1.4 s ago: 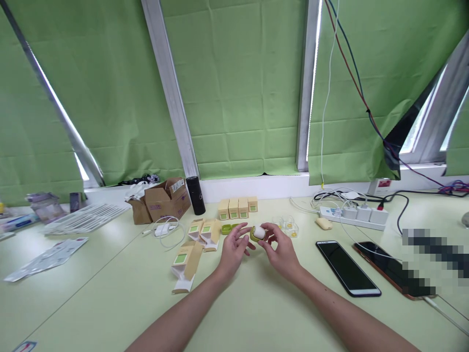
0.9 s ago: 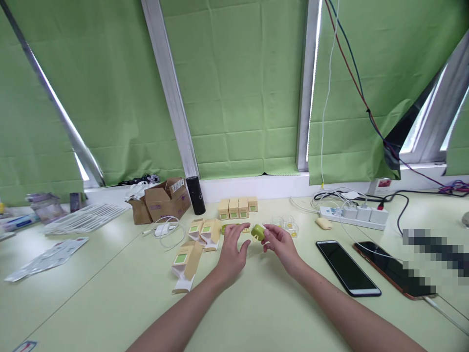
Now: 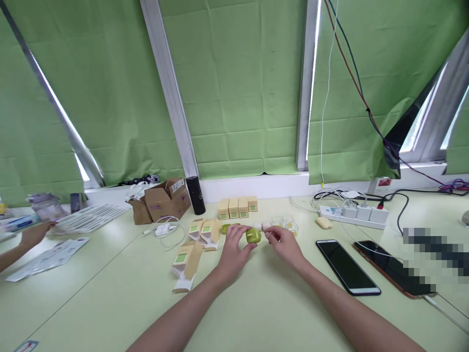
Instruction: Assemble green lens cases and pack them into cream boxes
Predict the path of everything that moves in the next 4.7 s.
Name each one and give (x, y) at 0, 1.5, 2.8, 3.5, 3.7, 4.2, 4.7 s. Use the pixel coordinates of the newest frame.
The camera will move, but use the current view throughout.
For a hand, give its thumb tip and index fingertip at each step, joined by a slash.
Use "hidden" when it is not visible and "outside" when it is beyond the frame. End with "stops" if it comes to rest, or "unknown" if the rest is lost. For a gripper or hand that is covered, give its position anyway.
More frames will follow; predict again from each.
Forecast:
green lens case with white insert: (253, 236) (241, 224) (243, 225) (245, 225) (246, 226) (250, 228) (252, 229)
clear plastic case shell: (292, 230) (260, 237) (261, 234) (256, 235) stops
left hand: (253, 243)/(252, 229) (241, 223)/(244, 228) (242, 224)/(244, 230) (244, 225)/(246, 230) (246, 225)/(248, 231) (251, 228)/(249, 228) (252, 230)/(251, 229)
right hand: (267, 232)/(265, 236) (262, 242)/(259, 232) (262, 239)/(264, 228) (262, 234)/(259, 234) (261, 236)/(258, 234) stops

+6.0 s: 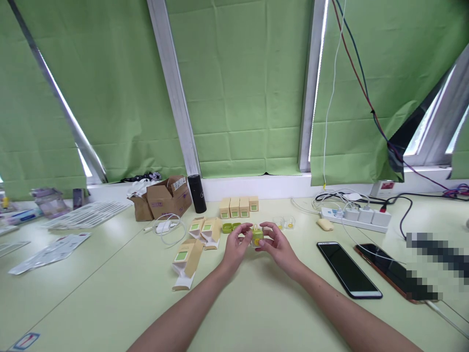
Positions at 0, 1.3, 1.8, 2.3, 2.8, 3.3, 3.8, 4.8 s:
green lens case with white insert: (257, 233) (265, 228) (265, 228) (262, 229) (258, 233) (254, 234) (254, 241) (257, 246)
clear plastic case shell: (257, 241) (267, 233) (267, 233) (263, 234) (257, 237) (257, 236) (255, 247) (255, 252)
left hand: (253, 232)/(253, 226) (256, 238)/(254, 225) (256, 238)/(254, 226) (259, 237)/(252, 223) (263, 242)/(256, 227) (257, 243)/(253, 227) (256, 251)/(255, 237) (215, 244)/(213, 227)
right hand: (260, 241)/(261, 228) (272, 229)/(269, 224) (273, 227)/(269, 224) (269, 232)/(269, 221) (261, 239)/(268, 222) (274, 227)/(276, 220) (271, 229)/(272, 227) (272, 232)/(272, 231)

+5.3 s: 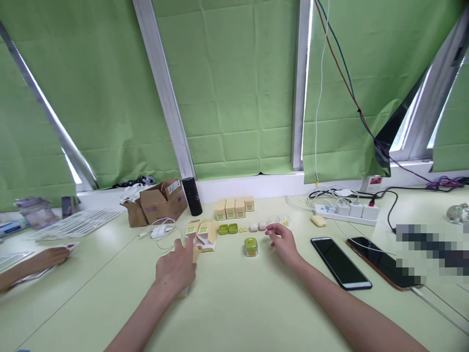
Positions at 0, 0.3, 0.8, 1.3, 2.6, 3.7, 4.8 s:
cream box with green label: (187, 262) (193, 244) (252, 221) (267, 223) (246, 235) (246, 227) (250, 227)
left hand: (190, 262)/(190, 242) (198, 253)/(202, 236) (250, 230)/(253, 222) (256, 242)/(260, 234) (248, 241)/(242, 224) (242, 226)/(236, 220) (250, 237)/(248, 223)
right hand: (267, 230)/(267, 230) (268, 227)/(268, 228) (258, 232)/(256, 223) (259, 233)/(263, 224) (268, 237)/(265, 225) (261, 239)/(254, 227) (261, 235)/(256, 223)

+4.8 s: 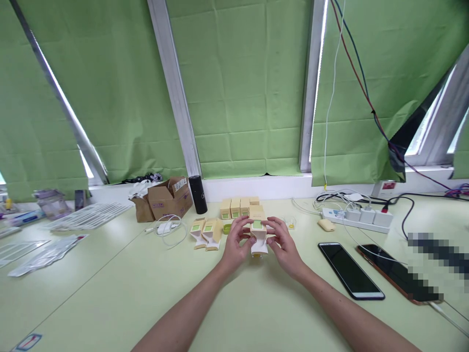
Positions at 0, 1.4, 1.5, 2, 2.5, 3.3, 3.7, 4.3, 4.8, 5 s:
left hand: (255, 237)/(253, 223) (256, 235)/(255, 224) (257, 236)/(255, 224) (257, 236)/(256, 225) (257, 237)/(256, 226) (265, 251)/(257, 219) (259, 240)/(255, 221) (255, 235)/(252, 223) stops

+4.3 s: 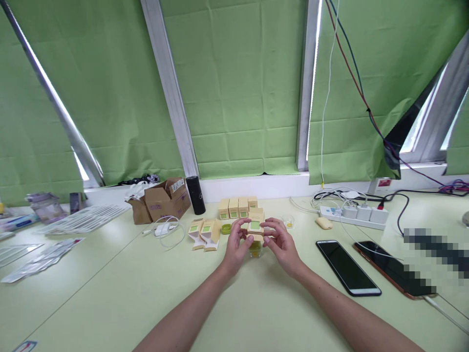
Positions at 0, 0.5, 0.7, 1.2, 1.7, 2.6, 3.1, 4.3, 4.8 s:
cream box with green label: (256, 225) (255, 225) (255, 225) (255, 225) (255, 225) (255, 225) (255, 223) (240, 222) (241, 229)
left hand: (253, 235)/(250, 222) (253, 235)/(249, 224) (253, 234)/(250, 224) (253, 235)/(250, 225) (257, 238)/(250, 225) (256, 237)/(250, 227) (250, 234)/(251, 223) (243, 226)/(235, 219) (241, 235)/(238, 227)
right hand: (265, 237)/(262, 227) (264, 238)/(261, 229) (264, 239)/(261, 230) (262, 238)/(261, 229) (263, 237)/(261, 229) (263, 236)/(261, 231) (265, 235)/(261, 226) (260, 252)/(250, 233) (265, 252)/(257, 243)

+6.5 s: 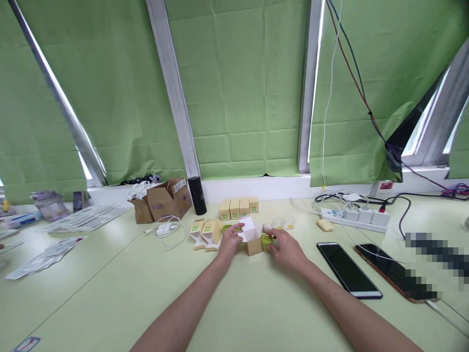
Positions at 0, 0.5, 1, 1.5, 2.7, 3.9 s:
green lens case with white insert: (267, 240) (268, 236) (272, 219) (263, 227) (259, 241) (259, 245)
clear plastic case shell: (267, 246) (267, 243) (268, 224) (261, 233) (258, 247) hidden
cream box with green label: (253, 242) (253, 243) (259, 250) stops
left hand: (242, 242)/(245, 226) (242, 242)/(245, 226) (248, 248)/(253, 231) stops
right hand: (272, 247)/(267, 237) (273, 242)/(269, 234) (275, 225)/(276, 215) (268, 234)/(264, 223) (267, 249)/(260, 240) (261, 240)/(259, 245)

